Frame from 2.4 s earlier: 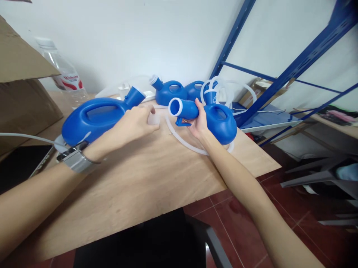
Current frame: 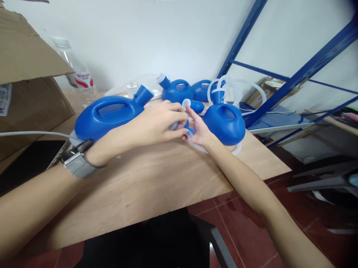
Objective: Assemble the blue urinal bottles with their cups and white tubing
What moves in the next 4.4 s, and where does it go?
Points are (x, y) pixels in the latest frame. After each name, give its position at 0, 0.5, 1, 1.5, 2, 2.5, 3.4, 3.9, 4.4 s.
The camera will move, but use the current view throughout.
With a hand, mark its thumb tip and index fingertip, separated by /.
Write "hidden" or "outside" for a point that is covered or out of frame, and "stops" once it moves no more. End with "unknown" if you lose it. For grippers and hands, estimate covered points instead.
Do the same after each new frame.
blue cup with clip handle: (185, 127) (166, 118) (167, 120) (168, 121) (168, 121) (168, 123) (171, 122) (187, 102) (171, 104)
translucent cup lid with strap: (175, 125) (165, 111) (165, 112) (165, 113) (165, 114) (166, 114) (170, 112) (188, 86) (162, 96)
blue urinal bottle: (107, 118) (107, 118) (107, 118) (107, 118) (107, 118) (107, 118) (107, 118) (107, 118) (115, 121)
left hand: (186, 129)/(179, 132) (168, 110)/(167, 113) (173, 113)/(174, 114) (171, 113)/(169, 115) (172, 115)/(172, 118) (171, 114)/(172, 117) (180, 114)/(180, 107) (141, 107)/(132, 80) (131, 123)/(143, 101)

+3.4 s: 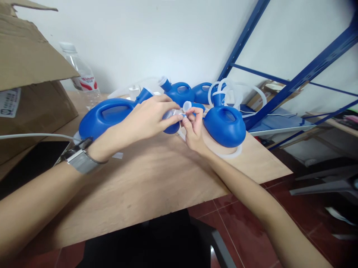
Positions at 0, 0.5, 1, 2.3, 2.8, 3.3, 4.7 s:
blue cup with clip handle: (172, 124) (188, 104) (172, 106) (176, 112) (176, 112) (176, 112) hidden
translucent cup lid with strap: (171, 115) (189, 89) (164, 98) hidden hidden hidden hidden
blue urinal bottle: (109, 119) (109, 119) (121, 123) (135, 123) (133, 124) (132, 124) (133, 130)
white tube with bottle cap: (117, 156) (117, 156) (117, 156) (86, 148) (131, 127) (132, 112) (170, 63)
left hand: (182, 117)/(181, 110) (143, 110)/(135, 83) (133, 125)/(146, 103) (140, 121)/(141, 101) unknown
right hand: (184, 117)/(185, 112) (201, 100)/(199, 102) (171, 100)/(171, 99) (104, 167)/(101, 152) (151, 132)/(156, 132) (164, 129)/(163, 127) (167, 108)/(173, 91)

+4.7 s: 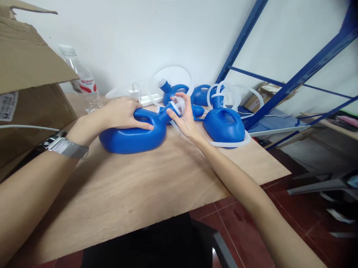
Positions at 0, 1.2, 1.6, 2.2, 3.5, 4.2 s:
white tube with bottle cap: (171, 67) (161, 53) (162, 55) (163, 53) (201, 50) (160, 54)
right hand: (167, 110)/(173, 94) (179, 105)/(176, 101) (180, 104)/(167, 99) (174, 110)/(168, 96) (192, 102)/(188, 84) (181, 103)/(179, 103)

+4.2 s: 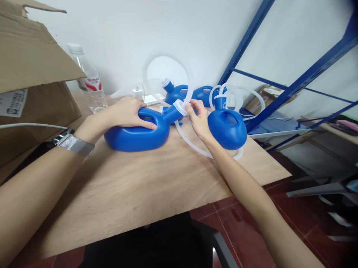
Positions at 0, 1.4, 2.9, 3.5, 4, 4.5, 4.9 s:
white tube with bottle cap: (167, 54) hidden (190, 129) stops
left hand: (157, 128)/(145, 118) (157, 127)/(145, 119) (161, 112)/(160, 102) (159, 109)/(160, 110) (161, 110)/(161, 111) stops

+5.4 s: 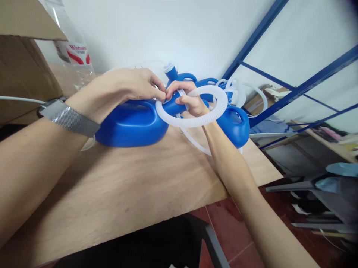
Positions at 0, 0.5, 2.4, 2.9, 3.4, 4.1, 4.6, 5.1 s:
blue cup with clip handle: hidden hidden (181, 110) (181, 110) (181, 110) (174, 109) (196, 107) (188, 111)
translucent cup lid with strap: hidden hidden hidden hidden hidden hidden (167, 107) (143, 119)
blue urinal bottle: (132, 123) (132, 124) hidden (110, 119) (122, 122) (108, 112) (104, 110) (103, 115)
white tube with bottle cap: (193, 123) (191, 125) (215, 49) (200, 61) (194, 96) (185, 78) (186, 79) (187, 84)
right hand: (173, 100)/(168, 98) (174, 100)/(169, 99) (256, 41)/(248, 24) (234, 65)/(203, 54) (178, 127)/(181, 110) (183, 114)/(180, 108) (208, 99)/(206, 100) (199, 106)/(203, 91)

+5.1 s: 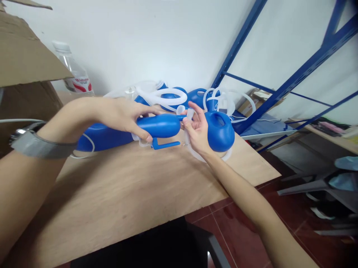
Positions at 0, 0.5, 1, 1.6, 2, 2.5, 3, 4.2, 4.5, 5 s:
blue cup with clip handle: (159, 125) (147, 113) (143, 120) (154, 125) (152, 127) (137, 109) (125, 99) (149, 121) (143, 117) (149, 123)
translucent cup lid with strap: (136, 132) (122, 101) (118, 104) (126, 114) (118, 107) (107, 98) (99, 90) (128, 111) (123, 108) (131, 116)
long white corrugated tube: (196, 154) (195, 149) (178, 127) (182, 128) (223, 153) (197, 129) (192, 116) (206, 134) stops
left hand: (154, 137)/(160, 115) (142, 119)/(139, 100) (138, 122)/(139, 106) (148, 135)/(157, 115) (145, 136)/(156, 120) (137, 118)/(136, 97) (134, 109)/(128, 91) (153, 131)/(159, 111) (150, 127)/(153, 108) (153, 132)/(159, 113)
right hand: (182, 117)/(186, 104) (172, 131)/(168, 118) (175, 129)/(166, 119) (180, 128)/(167, 122) (172, 131)/(162, 117) (167, 132)/(164, 135) (201, 113)/(193, 116) (181, 121)/(172, 121) (177, 123)/(173, 123) (179, 125)/(176, 125)

